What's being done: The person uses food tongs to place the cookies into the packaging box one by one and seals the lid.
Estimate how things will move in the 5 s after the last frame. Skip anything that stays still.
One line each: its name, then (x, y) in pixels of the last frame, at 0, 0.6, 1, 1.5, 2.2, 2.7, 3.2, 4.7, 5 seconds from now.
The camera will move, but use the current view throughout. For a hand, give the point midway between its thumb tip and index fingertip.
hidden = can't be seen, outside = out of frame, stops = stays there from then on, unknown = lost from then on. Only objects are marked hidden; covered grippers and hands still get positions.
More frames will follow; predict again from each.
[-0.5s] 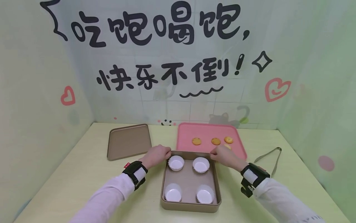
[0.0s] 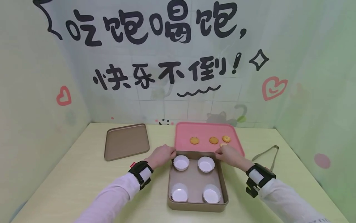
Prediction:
metal food tongs: (269, 155) (269, 155) (269, 155) (269, 155) (267, 157) (264, 153) (257, 150) (238, 145) (238, 145)
left hand: (171, 152) (171, 158) (172, 163) stops
right hand: (215, 154) (217, 154) (218, 153) (260, 145) (265, 153) (265, 154) (258, 154) (240, 148) (239, 148)

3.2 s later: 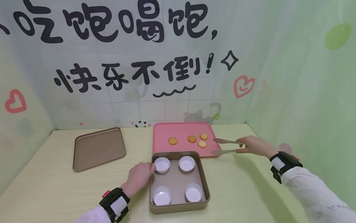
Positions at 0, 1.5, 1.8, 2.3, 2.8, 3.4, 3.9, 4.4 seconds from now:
metal food tongs: (231, 146) (214, 143) (214, 142) (207, 138) (183, 152) (172, 158) (173, 160) (185, 137)
pale round cookie: (202, 144) (202, 144) (202, 142) (195, 137) (168, 155) (161, 162) (161, 167) (161, 168)
right hand: (232, 149) (216, 145) (216, 145) (211, 143) (191, 153) (181, 157) (183, 156) (192, 142)

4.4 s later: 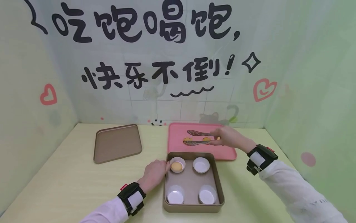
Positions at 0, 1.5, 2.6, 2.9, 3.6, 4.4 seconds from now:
metal food tongs: (204, 138) (200, 139) (200, 140) (199, 138) (213, 145) (213, 160)
chocolate chip cookie: (187, 141) (187, 141) (188, 139) (187, 138) (197, 146) (202, 163)
right hand: (208, 143) (202, 143) (202, 143) (201, 142) (218, 148) (220, 160)

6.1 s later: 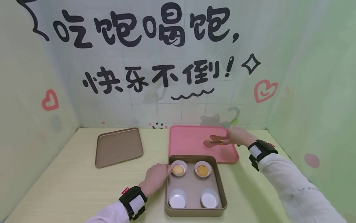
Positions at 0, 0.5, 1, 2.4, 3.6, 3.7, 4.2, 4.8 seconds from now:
metal food tongs: (221, 141) (220, 141) (220, 140) (204, 140) (197, 141) (197, 141) (199, 140) (198, 162)
golden brown round cookie: (209, 141) (208, 142) (207, 141) (186, 145) (187, 142) (188, 142) (189, 141) (183, 164)
right hand: (222, 143) (221, 143) (220, 143) (206, 143) (200, 144) (200, 144) (202, 143) (207, 161)

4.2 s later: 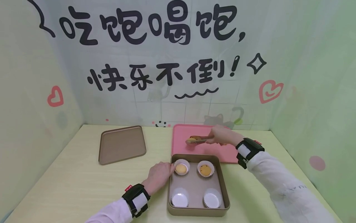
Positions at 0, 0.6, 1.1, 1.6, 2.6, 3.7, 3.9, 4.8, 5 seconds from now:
metal food tongs: (202, 139) (201, 161) (195, 185) (195, 187) (237, 141) (236, 140) (236, 140) (230, 139) (229, 145)
golden brown round cookie: (192, 140) (187, 163) (181, 189) (182, 200) stops
yellow swirl cookie: hidden (224, 140) (224, 140) (224, 140) (224, 140) (225, 139) (225, 139) (216, 139) (211, 144)
right hand: (205, 143) (211, 160) (208, 180) (206, 183) (239, 145) (237, 143) (237, 143) (232, 143) (230, 148)

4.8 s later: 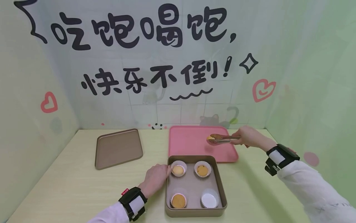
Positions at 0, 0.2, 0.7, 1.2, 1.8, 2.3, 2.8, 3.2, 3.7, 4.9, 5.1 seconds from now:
metal food tongs: (225, 139) (223, 145) (224, 170) (224, 187) (223, 191) (223, 178) (246, 138) (250, 141) (250, 144) (247, 152) (249, 152)
yellow swirl cookie: (211, 139) (206, 145) (207, 174) (210, 194) (209, 200) stops
right hand: (227, 142) (225, 147) (232, 168) (234, 183) (231, 185) (232, 174) (249, 145) (248, 146) (247, 148) (243, 157) (243, 152)

